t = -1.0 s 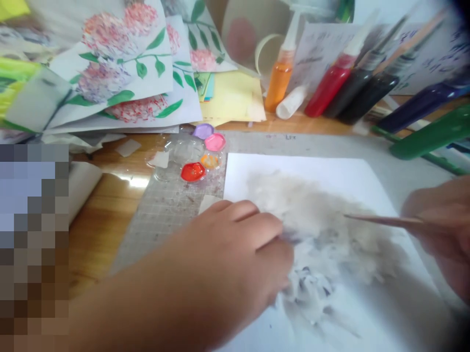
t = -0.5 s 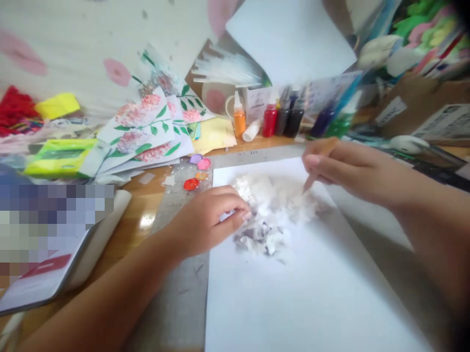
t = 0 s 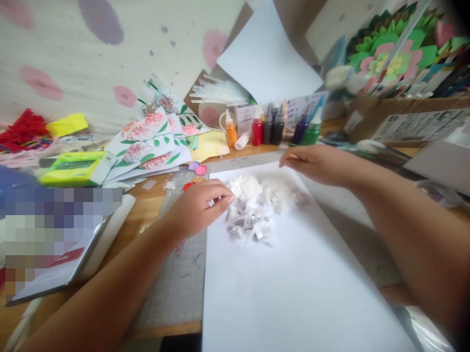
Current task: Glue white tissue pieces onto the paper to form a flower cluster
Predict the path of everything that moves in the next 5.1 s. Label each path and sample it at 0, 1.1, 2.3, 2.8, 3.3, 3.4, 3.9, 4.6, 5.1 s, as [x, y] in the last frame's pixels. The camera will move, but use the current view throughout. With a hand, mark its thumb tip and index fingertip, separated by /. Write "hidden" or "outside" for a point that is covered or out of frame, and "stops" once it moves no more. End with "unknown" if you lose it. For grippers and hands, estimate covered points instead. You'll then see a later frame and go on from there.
wooden craft stick: [292, 156] [276, 168] [307, 211] [294, 225] [281, 180] [276, 188] [285, 171] [333, 224] [352, 264]
white tissue square: hidden hidden [280, 226] [272, 237] [267, 206] [270, 213] [270, 195] [290, 232] [308, 254]
left hand: [231, 199]/[232, 205] [236, 195]/[238, 198] [261, 227]/[260, 229] [253, 237]/[257, 212] [258, 239]/[272, 221] [258, 240]/[277, 226] [243, 231]/[259, 235] [252, 236]/[253, 239] [253, 235]/[252, 240]
right hand: [286, 165]/[285, 170] [261, 179]/[269, 185] [295, 223]/[308, 226] [286, 233]/[293, 237] [267, 202]/[274, 200] [267, 208]/[274, 207] [270, 188]/[280, 186] [299, 228]/[312, 235] [324, 259]/[321, 263]

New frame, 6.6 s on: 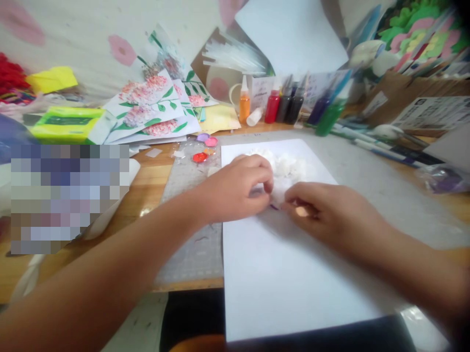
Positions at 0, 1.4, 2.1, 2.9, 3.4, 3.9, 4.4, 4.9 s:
wooden craft stick: [301, 210] [344, 200] [294, 205] [314, 218] [333, 229] [317, 230] [300, 198] [330, 143]
white tissue square: [278, 196] [291, 192] hidden hidden hidden hidden hidden hidden
left hand: [267, 197]/[269, 198] [291, 200]/[284, 205] [270, 212]/[268, 209] [270, 200]/[270, 205] [269, 200]/[270, 204] [268, 199]/[271, 204] [267, 193]/[272, 193] [270, 191]/[275, 183]
right hand: [291, 209]/[289, 210] [292, 204]/[297, 206] [289, 206]/[296, 215] [322, 182]/[310, 196] [301, 225]/[295, 220] [292, 223]/[287, 218] [284, 205]/[282, 212] outside/[452, 106]

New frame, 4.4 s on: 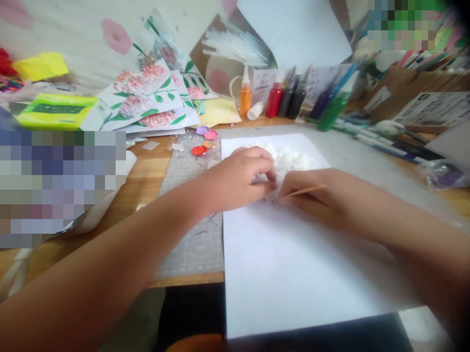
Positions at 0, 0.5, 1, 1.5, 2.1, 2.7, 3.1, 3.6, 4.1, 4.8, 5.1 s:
wooden craft stick: [303, 192] [334, 135] [364, 84] [322, 125] hidden hidden hidden hidden hidden [278, 145] [278, 155]
left hand: [268, 186]/[273, 187] [271, 184]/[277, 176] [253, 155]/[256, 158] [254, 167]/[254, 156] [259, 176]/[255, 185] [259, 168]/[248, 182] [259, 177]/[252, 186] [260, 175]/[256, 185] [266, 167]/[267, 128] [263, 162]/[257, 157] [257, 161]/[255, 162]
right hand: [286, 198]/[283, 206] outside/[466, 93] [338, 86]/[331, 105] [306, 131]/[304, 135] [374, 104]/[373, 117] [300, 131]/[298, 121] [292, 127]/[296, 125] [285, 121]/[290, 119] [282, 143]/[273, 147] [265, 150]/[278, 167] [274, 158]/[266, 162]

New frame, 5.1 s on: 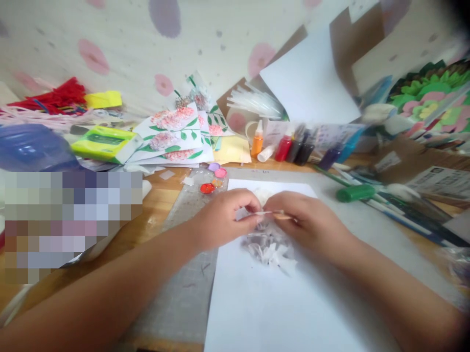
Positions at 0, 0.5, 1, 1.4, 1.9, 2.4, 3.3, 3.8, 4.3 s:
wooden craft stick: [279, 215] [290, 214] [296, 238] [304, 222] [301, 225] [299, 228] [287, 238] [283, 252] hidden
left hand: [258, 218]/[257, 218] [249, 228]/[257, 225] [262, 244]/[269, 236] [271, 262]/[271, 242] [275, 263]/[273, 240] [275, 267]/[273, 243] [265, 273]/[271, 252] [267, 269]/[267, 256] [268, 270]/[271, 255]
right hand: [275, 217]/[267, 220] [285, 213]/[274, 211] [288, 229]/[276, 225] [294, 216]/[290, 215] [298, 217]/[290, 215] [297, 220]/[290, 217] [291, 229]/[281, 233] [282, 236]/[283, 242] unknown

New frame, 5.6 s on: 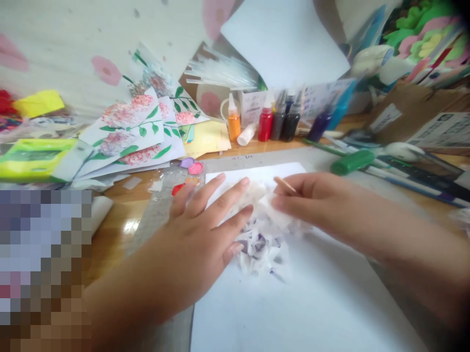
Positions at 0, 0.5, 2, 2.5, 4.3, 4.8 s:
wooden craft stick: [286, 185] [261, 222] [284, 221] [275, 229] hidden [397, 256]
left hand: [235, 236]/[252, 219] [246, 230]/[249, 230] [255, 235]/[254, 235] [245, 220]/[247, 218] [255, 257]/[264, 248] [248, 237]/[251, 223]
right hand: [272, 204]/[283, 219] [267, 228]/[277, 237] [266, 236]/[267, 240] [259, 241]/[265, 246] [381, 245]/[337, 224] outside

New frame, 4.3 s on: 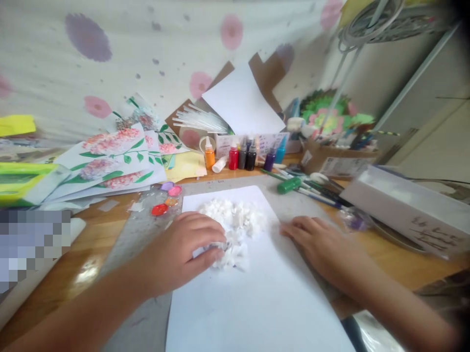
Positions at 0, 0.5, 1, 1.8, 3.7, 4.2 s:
wooden craft stick: hidden [303, 239] [303, 239] hidden [294, 235] hidden
left hand: [220, 251]/[228, 247] [216, 238]/[219, 231] [217, 238]/[220, 232] [225, 268]/[227, 252] [233, 255]/[229, 263] [233, 255]/[229, 261]
right hand: [302, 238]/[281, 229] [407, 197]/[395, 199] [409, 182]/[408, 182] [255, 247]/[263, 256] [301, 238]/[307, 243] unknown

